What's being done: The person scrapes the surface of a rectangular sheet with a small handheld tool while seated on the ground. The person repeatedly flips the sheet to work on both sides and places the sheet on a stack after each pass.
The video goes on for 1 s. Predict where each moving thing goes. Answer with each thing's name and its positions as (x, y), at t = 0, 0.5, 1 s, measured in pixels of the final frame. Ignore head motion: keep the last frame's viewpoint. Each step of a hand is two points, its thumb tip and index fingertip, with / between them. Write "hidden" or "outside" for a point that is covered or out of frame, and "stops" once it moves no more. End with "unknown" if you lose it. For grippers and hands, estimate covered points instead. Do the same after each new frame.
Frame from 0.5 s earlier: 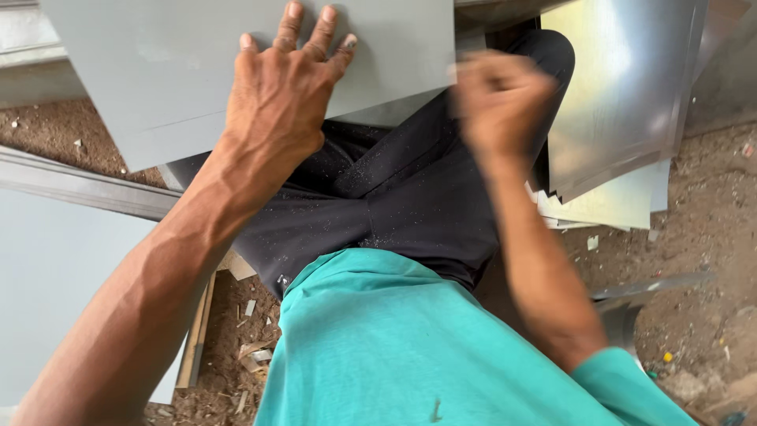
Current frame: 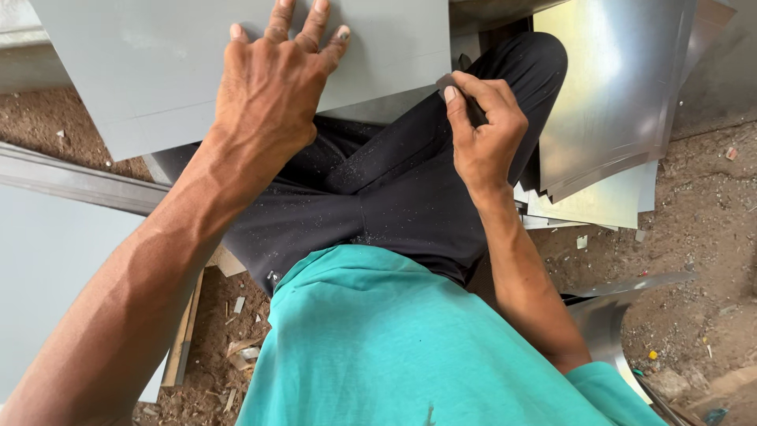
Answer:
grey rectangular sheet: (248, 50) (241, 60) (191, 42)
small dark scraping tool: (461, 98) (357, 132) (442, 25)
left hand: (290, 94)/(344, 36) (294, 98)/(338, 35) (210, 101)/(287, 32)
right hand: (451, 91)/(458, 75) (367, 103)/(376, 103) (427, 20)/(427, 7)

